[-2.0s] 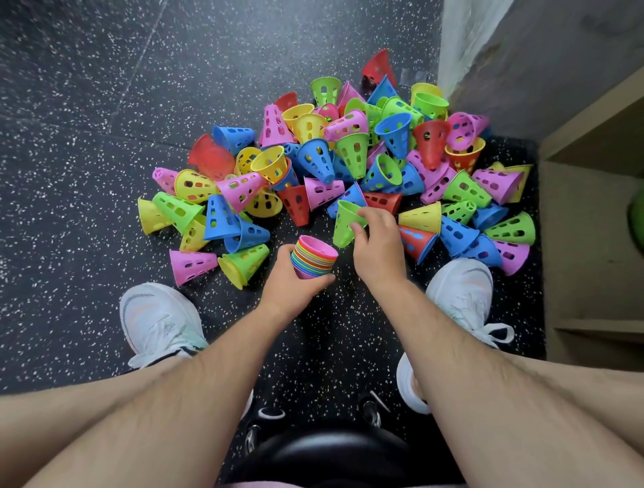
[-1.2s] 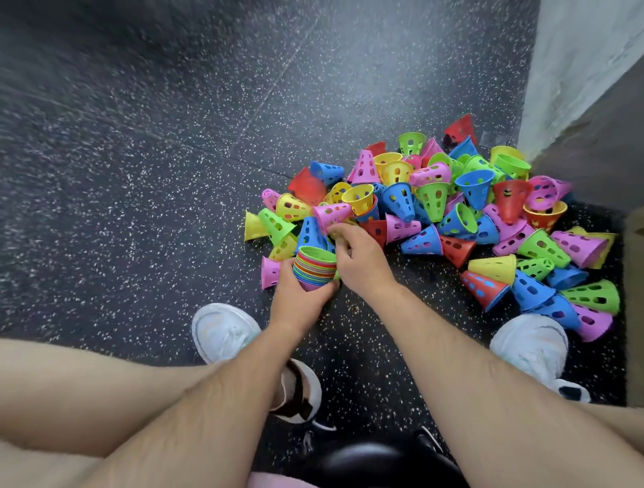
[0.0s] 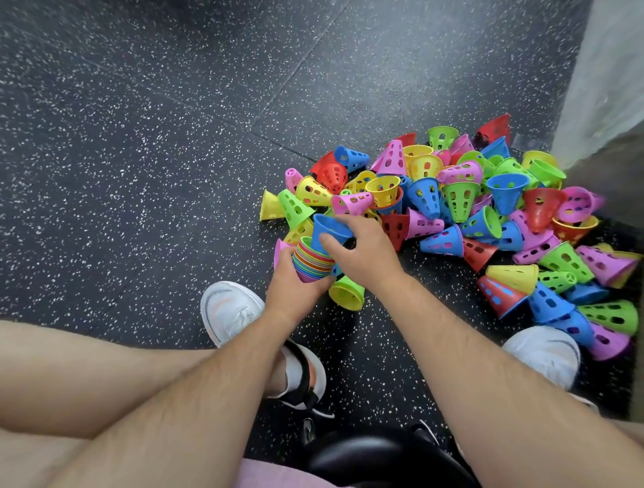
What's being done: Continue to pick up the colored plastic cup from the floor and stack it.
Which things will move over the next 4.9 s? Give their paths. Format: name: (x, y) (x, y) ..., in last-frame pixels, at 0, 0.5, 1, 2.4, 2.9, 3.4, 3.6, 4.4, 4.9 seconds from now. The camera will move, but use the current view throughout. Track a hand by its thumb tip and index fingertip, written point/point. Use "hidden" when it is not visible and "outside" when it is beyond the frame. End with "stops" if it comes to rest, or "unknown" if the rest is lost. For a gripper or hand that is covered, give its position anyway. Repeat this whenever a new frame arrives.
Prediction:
stack of colored cups: (312, 262) (335, 278) (359, 290) (310, 269) (310, 267) (265, 253) (254, 251) (279, 250) (314, 258)
blue plastic cup: (330, 231) (339, 269) (362, 281) hidden hidden hidden hidden hidden hidden
green cup with yellow cup inside: (347, 293) (380, 290) (396, 271) (314, 259) (312, 257) hidden hidden hidden hidden
blue plastic cup: (359, 256) (359, 256) (359, 256) (334, 252) (322, 234) (266, 241) (253, 239) (282, 239) hidden
pink plastic cup: (282, 254) (282, 254) (282, 254) (282, 254) (282, 254) (282, 254) (285, 268) (316, 203) (317, 247)
pink plastic cup: (351, 204) (351, 204) (351, 204) (351, 204) (351, 204) (351, 204) (351, 204) (351, 204) (357, 261)
left hand: (335, 277)/(306, 253) (350, 303)/(328, 274) (370, 316)/(352, 282) (326, 288)/(297, 267) (329, 286)/(295, 263) (292, 271)/(258, 250) (278, 267)/(243, 248) (299, 270)/(271, 248) (332, 283)/(305, 256)
right hand: (324, 235)/(336, 218) (381, 277)/(388, 292) (408, 278)/(407, 284) (346, 268)/(338, 257) (342, 229)/(338, 223) (305, 250)/(291, 240) (290, 258)/(273, 246) (331, 198)/(327, 194) (366, 264)/(348, 246)

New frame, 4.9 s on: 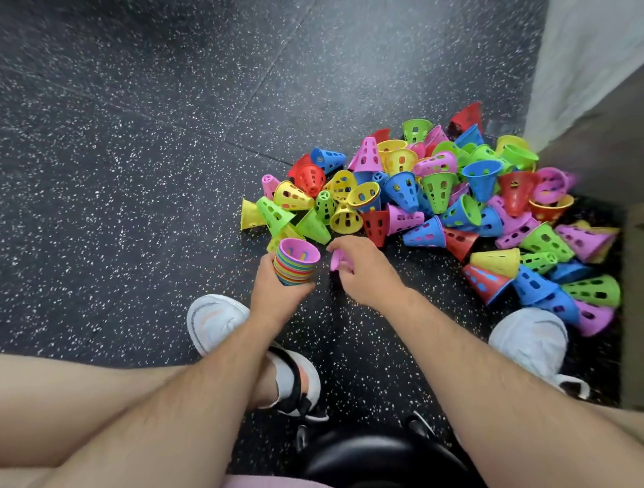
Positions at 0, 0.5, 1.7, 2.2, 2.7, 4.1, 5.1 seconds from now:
stack of colored cups: (296, 263) (307, 269) (280, 240) (261, 254) (268, 250) (272, 268) (251, 268)
pink plastic cup: (299, 252) (312, 259) hidden hidden hidden hidden hidden
pink plastic cup: (340, 262) (361, 267) (282, 224) (256, 237) (265, 233) hidden hidden
green plastic cup: (275, 215) (275, 215) (275, 215) (275, 215) (285, 209) (275, 257) hidden
yellow plastic cup: (285, 236) (285, 236) (285, 236) (285, 236) (285, 236) (277, 233) (249, 255)
left hand: (316, 286)/(287, 261) (324, 294)/(299, 268) (299, 262)/(272, 241) (279, 273)/(253, 257) (286, 268)/(260, 250) (291, 288)/(264, 271) (275, 284)/(244, 276)
right hand: (348, 264)/(329, 247) (367, 265)/(363, 254) (314, 209)/(307, 196) (300, 217)/(285, 206) (305, 203)/(295, 198) (289, 231)/(290, 232) (274, 230)/(259, 225)

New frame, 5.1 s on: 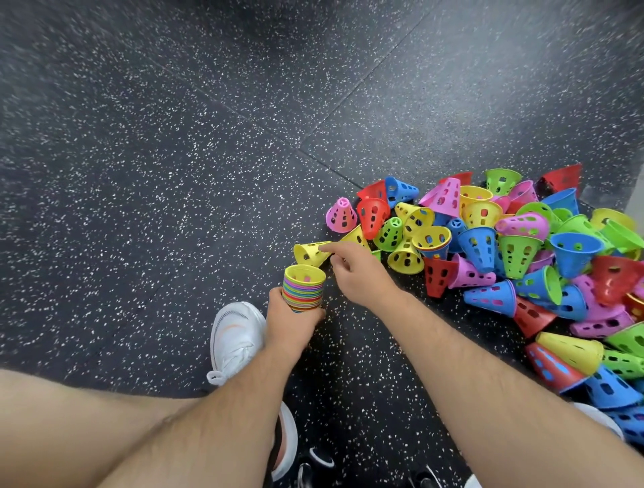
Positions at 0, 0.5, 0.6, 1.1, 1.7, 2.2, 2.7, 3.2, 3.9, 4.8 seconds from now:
stack of colored cups: (303, 289) (297, 289) (299, 290) (329, 287) (335, 291) (351, 293) (343, 291) (323, 291) (362, 281) (397, 266)
yellow plastic cup: (311, 254) (300, 248) (299, 244) (340, 264) (347, 278) (366, 283) hidden hidden hidden hidden
green plastic cup: (366, 258) (366, 258) (366, 258) (366, 258) (362, 276) (393, 264) (348, 277) (328, 276) hidden hidden
yellow plastic cup: (355, 239) (355, 239) (355, 239) (355, 239) (355, 239) (355, 239) (355, 239) (352, 261) (381, 267) (412, 252)
blue cup with yellow cup inside: (432, 241) (432, 241) (432, 241) (432, 241) (432, 241) (432, 241) (432, 241) (432, 241) (432, 241) (446, 221)
left hand: (323, 312)/(294, 295) (315, 312)/(286, 295) (316, 312)/(287, 294) (345, 311)/(320, 290) (350, 319)/(324, 294) (366, 322)/(340, 298) (356, 320)/(332, 295) (337, 321)/(312, 297) (375, 311)/(352, 284) (402, 297)/(383, 269)
right hand: (337, 259)/(322, 248) (317, 258)/(305, 256) (314, 250)/(309, 249) (349, 262)/(344, 257) (372, 268)/(368, 255) (415, 255)/(407, 250) (373, 274)/(366, 265) (366, 276)/(349, 263) (388, 277)/(381, 263) (463, 226)/(460, 225)

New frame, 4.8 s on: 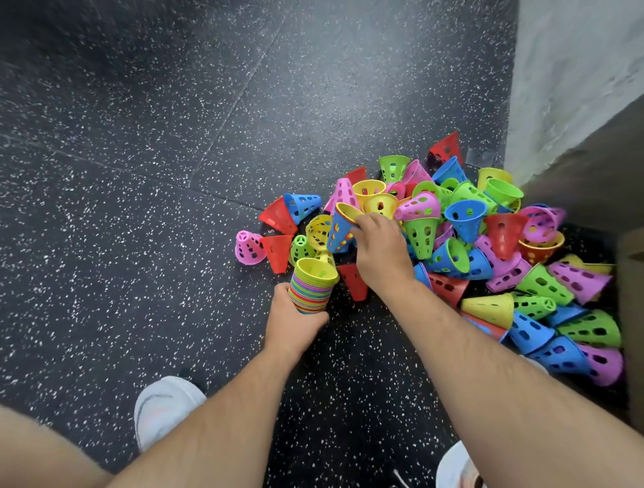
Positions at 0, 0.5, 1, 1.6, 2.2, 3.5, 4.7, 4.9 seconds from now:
stack of colored cups: (312, 286) (324, 282) (315, 305) (306, 309) (299, 299) (288, 284) (293, 282) (286, 283)
blue cup with yellow cup inside: (343, 227) (329, 264) (319, 287) (311, 291) hidden hidden hidden hidden
red plastic cup: (353, 281) (351, 282) (350, 284) (322, 272) (305, 282) hidden hidden hidden
yellow plastic cup: (322, 272) (322, 272) (322, 272) (326, 270) (329, 268) (294, 265) (299, 263) hidden
yellow plastic cup: (320, 231) (320, 231) (320, 231) (320, 231) (320, 231) (320, 231) (308, 222) (289, 258)
left hand: (325, 315)/(299, 293) (349, 302)/(312, 291) (329, 340)/(305, 316) (320, 344)/(295, 319) (315, 332)/(289, 310) (303, 317)/(277, 294) (307, 314)/(281, 292) (303, 314)/(275, 292)
right hand: (357, 229)/(356, 228) (340, 272)/(334, 259) (358, 278)/(352, 261) (336, 260)/(333, 257) (335, 278)/(329, 262) (313, 260)/(307, 246) (327, 225)/(325, 222) (306, 253)/(301, 251)

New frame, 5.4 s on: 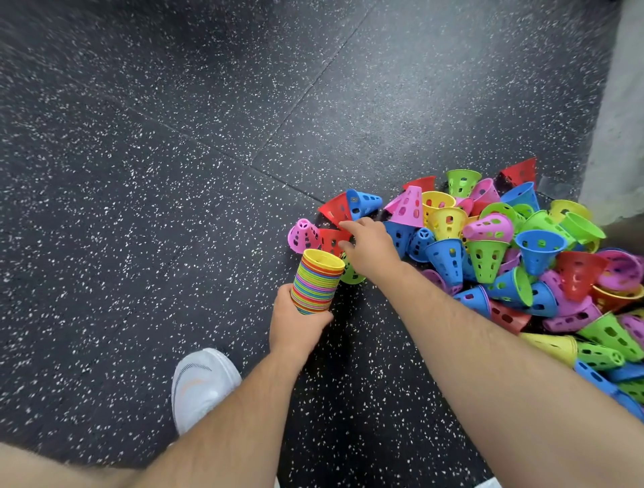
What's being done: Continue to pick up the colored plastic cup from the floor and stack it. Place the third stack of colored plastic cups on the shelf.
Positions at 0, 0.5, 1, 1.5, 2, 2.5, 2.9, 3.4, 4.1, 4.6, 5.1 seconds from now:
stack of colored cups: (317, 282) (321, 281) (323, 268) (321, 257) (333, 255) (398, 234) hidden hidden hidden hidden hidden
red plastic cup: (333, 240) (344, 230) (330, 247) (327, 236) (343, 234) hidden hidden hidden hidden hidden hidden
red plastic cup: (335, 209) (335, 209) (335, 209) (331, 212) (352, 201) (406, 204) hidden hidden hidden hidden hidden
left hand: (331, 315)/(304, 291) (335, 313)/(307, 289) (335, 303)/(310, 281) (332, 290)/(311, 270) (343, 290)/(321, 266) (406, 276)/(379, 248) outside unknown
right hand: (342, 239)/(342, 222) (362, 219)/(354, 220) (350, 223)/(340, 220) (338, 204)/(333, 196) (370, 196)/(364, 194) (424, 241)/(415, 199) unknown

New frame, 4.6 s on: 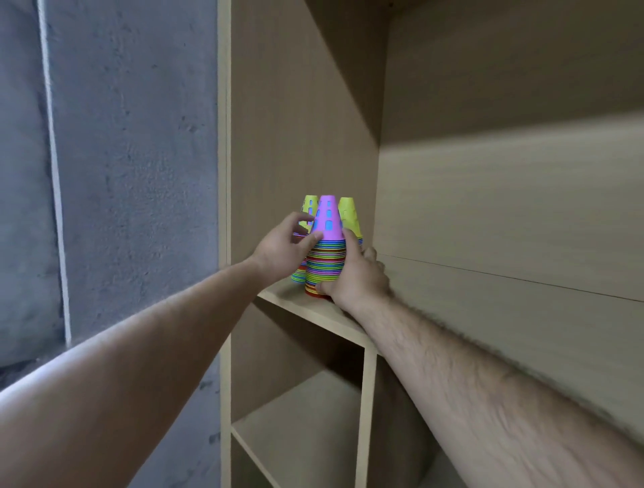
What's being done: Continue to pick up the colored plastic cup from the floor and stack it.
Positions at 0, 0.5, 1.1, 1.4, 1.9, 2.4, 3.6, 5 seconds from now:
stack of colored cups: (325, 250) (300, 266) hidden hidden hidden hidden hidden hidden
left hand: (320, 234)/(314, 220) (72, 472)/(74, 461) unknown
right hand: (316, 284)/(347, 229) (86, 482)/(96, 465) unknown

